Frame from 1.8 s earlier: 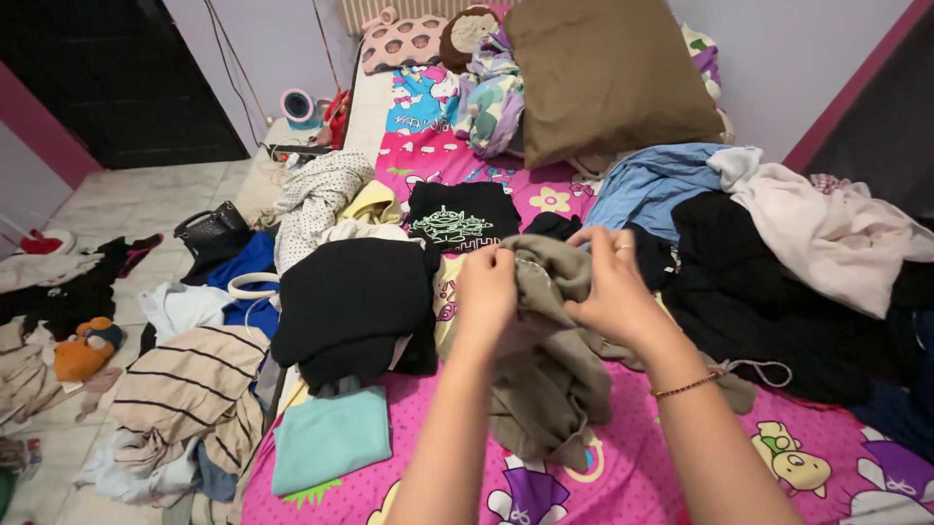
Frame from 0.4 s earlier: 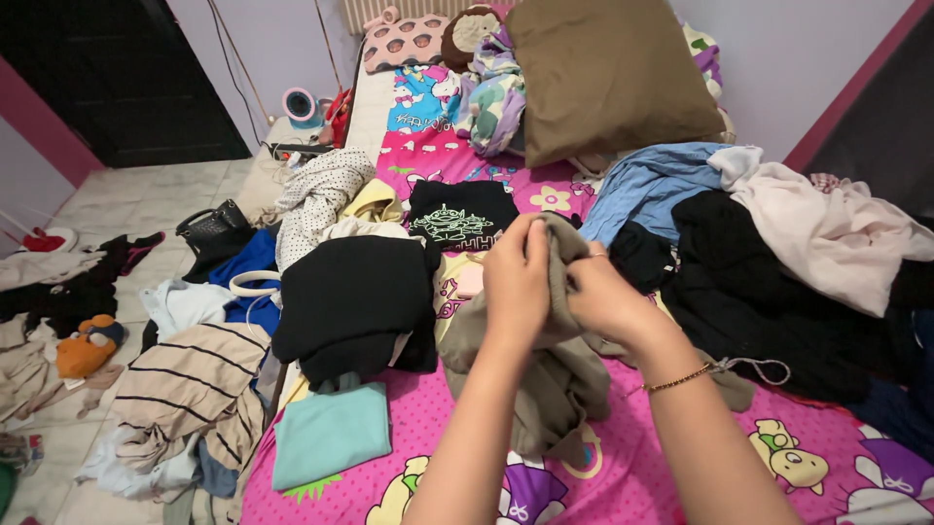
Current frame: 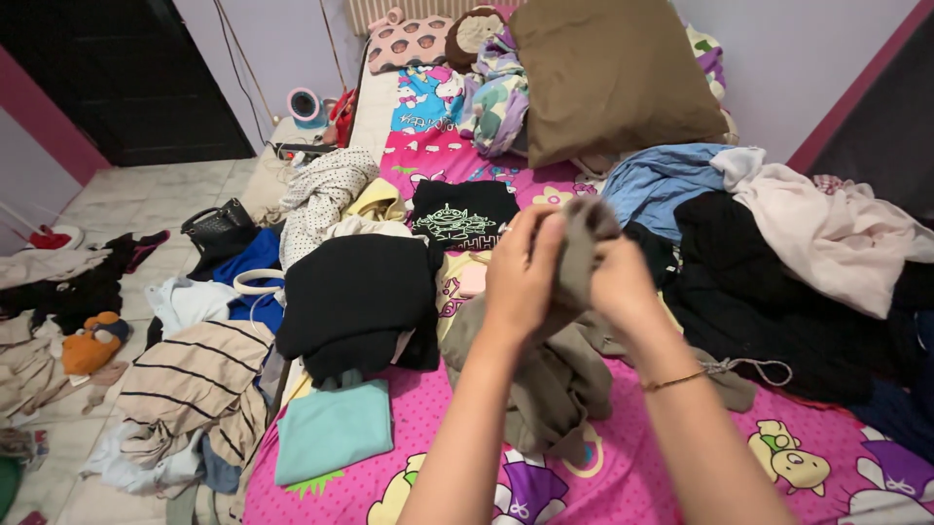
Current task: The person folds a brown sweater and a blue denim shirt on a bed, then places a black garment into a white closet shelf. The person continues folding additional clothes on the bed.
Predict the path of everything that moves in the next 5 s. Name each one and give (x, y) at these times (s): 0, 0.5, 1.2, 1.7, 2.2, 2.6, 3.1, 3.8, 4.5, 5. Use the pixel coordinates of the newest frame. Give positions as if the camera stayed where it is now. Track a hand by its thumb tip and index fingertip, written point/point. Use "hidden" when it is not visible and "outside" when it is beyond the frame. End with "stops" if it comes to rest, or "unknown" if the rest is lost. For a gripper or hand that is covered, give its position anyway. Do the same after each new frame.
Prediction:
olive-brown knit sweater: (552, 353) (538, 323) (545, 347) (544, 354) (550, 352) (546, 354) (544, 353) (539, 356) (548, 332) (546, 329)
left hand: (556, 221)/(556, 215) (499, 251)/(472, 250) (506, 222)/(520, 235) (563, 242)/(519, 222) (514, 232)/(527, 261) (518, 201)/(543, 226) (496, 227)/(525, 234) (503, 207)/(530, 207) (526, 173)/(514, 177) (596, 213)/(565, 163)
right hand: (574, 264)/(559, 260) (668, 180)/(669, 191) (573, 257)/(577, 239) (588, 229)/(560, 230) (587, 224)/(565, 236) (560, 239)/(557, 236) (553, 262)/(561, 251) (572, 237)/(558, 232) (595, 195)/(565, 201) (610, 196)/(601, 174)

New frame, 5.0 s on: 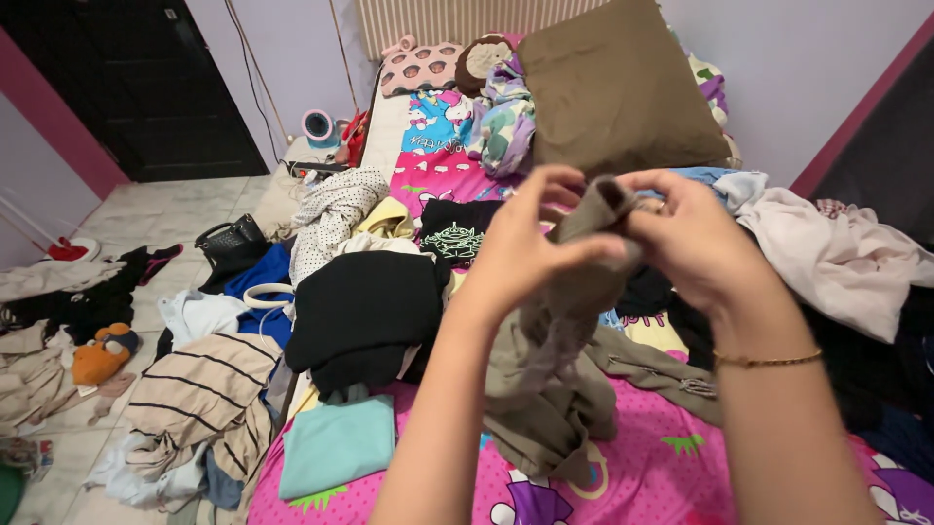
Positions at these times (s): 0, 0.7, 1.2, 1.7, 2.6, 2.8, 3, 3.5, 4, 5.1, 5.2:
olive-brown knit sweater: (555, 343) (564, 335) (564, 337) (570, 340) (607, 314) (608, 301) (630, 299) (570, 307) (589, 305) (549, 337) (549, 334)
left hand: (605, 229)/(575, 181) (551, 195)/(550, 200) (562, 291)/(563, 273) (559, 332)/(558, 291) (545, 239)/(552, 210) (549, 267)/(552, 228) (486, 281)/(485, 255) (456, 232)/(431, 210) (459, 215)/(449, 212) (509, 399)/(516, 381) (503, 405)/(510, 387)
right hand: (618, 214)/(609, 193) (657, 174)/(615, 177) (745, 110)/(797, 71) (712, 202)/(690, 181) (691, 191)/(668, 178) (723, 178)/(701, 169) (772, 189)/(742, 182) (724, 218)/(705, 215) (750, 238)/(724, 236) (622, 428)/(618, 407) (631, 428)/(627, 409)

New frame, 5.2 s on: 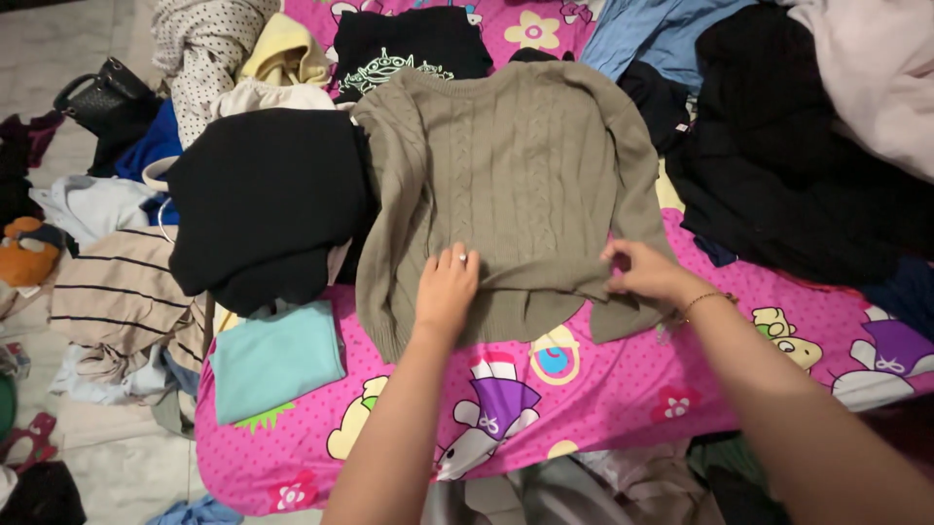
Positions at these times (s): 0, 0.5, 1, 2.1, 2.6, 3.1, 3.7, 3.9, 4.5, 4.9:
olive-brown knit sweater: (511, 190) (511, 206) (510, 199) (543, 207) (561, 158) (574, 106) outside outside outside outside
left hand: (460, 280)/(466, 260) (376, 283)/(371, 280) (394, 303)/(366, 306) (414, 153)/(405, 140) (521, 122)/(512, 75) (425, 107)/(438, 104) outside outside outside outside
right hand: (606, 286)/(603, 264) (680, 238)/(679, 246) (701, 242)/(678, 235) (593, 117)/(629, 93) outside outside outside outside outside outside

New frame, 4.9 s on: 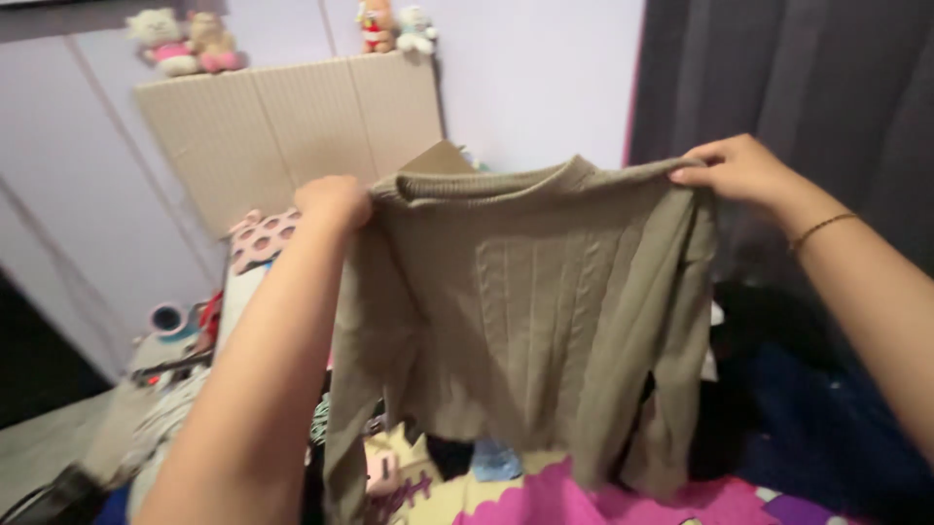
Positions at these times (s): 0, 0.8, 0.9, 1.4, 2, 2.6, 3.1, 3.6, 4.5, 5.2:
olive-brown knit sweater: (525, 314) (447, 419) (443, 466) (450, 485) (488, 475) (484, 474) (478, 463) stops
left hand: (354, 203)/(349, 196) (319, 360)/(316, 331) (302, 421)/(291, 385) outside outside outside (426, 521)/outside outside outside outside
right hand: (676, 174)/(678, 168) outside/(471, 512) outside outside outside (577, 454)/(561, 427) outside/(503, 469) (593, 447)/(583, 443) (583, 459)/(615, 429) (542, 465)/(531, 446)

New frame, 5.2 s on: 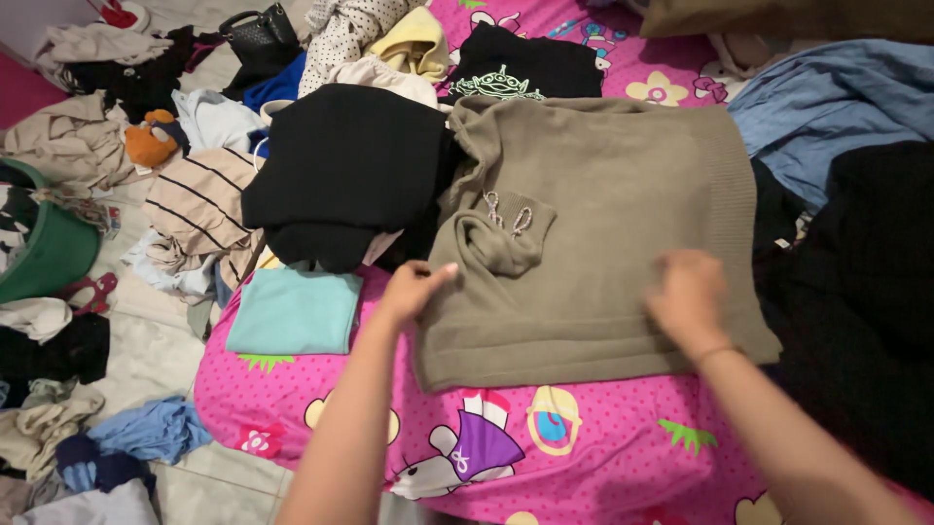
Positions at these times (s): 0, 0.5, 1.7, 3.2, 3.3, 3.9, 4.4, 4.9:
olive-brown knit sweater: (598, 236) (617, 235) (602, 236) (591, 240) (589, 241) (583, 240) (592, 228) (596, 242)
left hand: (452, 271)/(430, 271) (481, 313)/(494, 284) (462, 328)/(479, 313) (516, 334)/(521, 302) (493, 345)/(523, 304) (515, 328)/(521, 309) (502, 308)/(491, 258) (489, 186)/(471, 143)
right hand: (660, 293)/(665, 269) (510, 251)/(511, 246) (729, 283)/(711, 283) (737, 335)/(750, 324) (751, 343)/(774, 330) (681, 321)/(699, 291) (638, 339)/(649, 293) (694, 190)/(705, 145)

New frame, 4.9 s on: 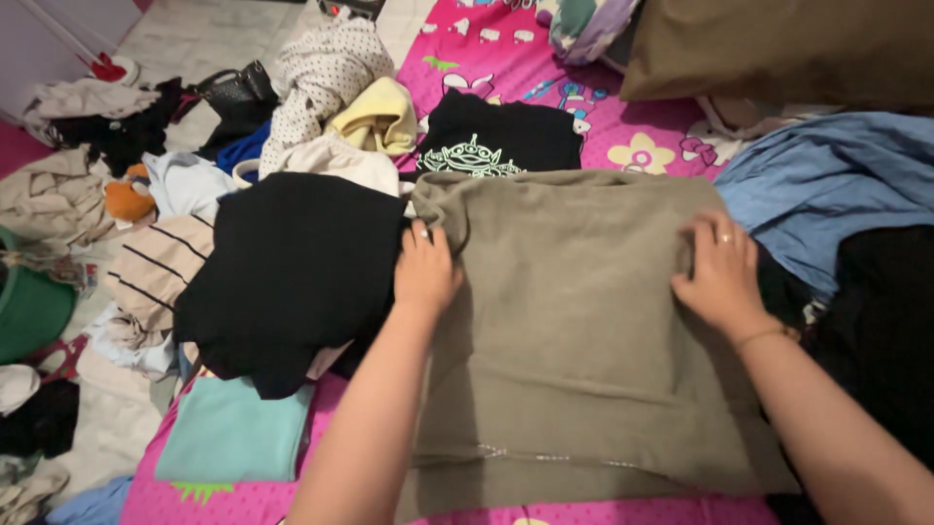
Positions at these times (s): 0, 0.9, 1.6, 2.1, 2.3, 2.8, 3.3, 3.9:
olive-brown knit sweater: (576, 335) (566, 340) (568, 378) (571, 380) (573, 381) (564, 381) (565, 387) (566, 355)
left hand: (460, 273)/(438, 229) (444, 222)/(417, 213) (436, 270)/(415, 275) (441, 293)/(424, 287) (442, 274)/(422, 264) (402, 288)/(415, 279) (439, 372)/(425, 342) (404, 233)/(396, 204)
right hand: (680, 277)/(688, 231) (692, 244)/(689, 225) (716, 303)/(708, 293) (753, 299)/(733, 258) (736, 268)/(741, 260) (756, 299)/(751, 274) (719, 362)/(712, 328) (758, 244)/(777, 232)

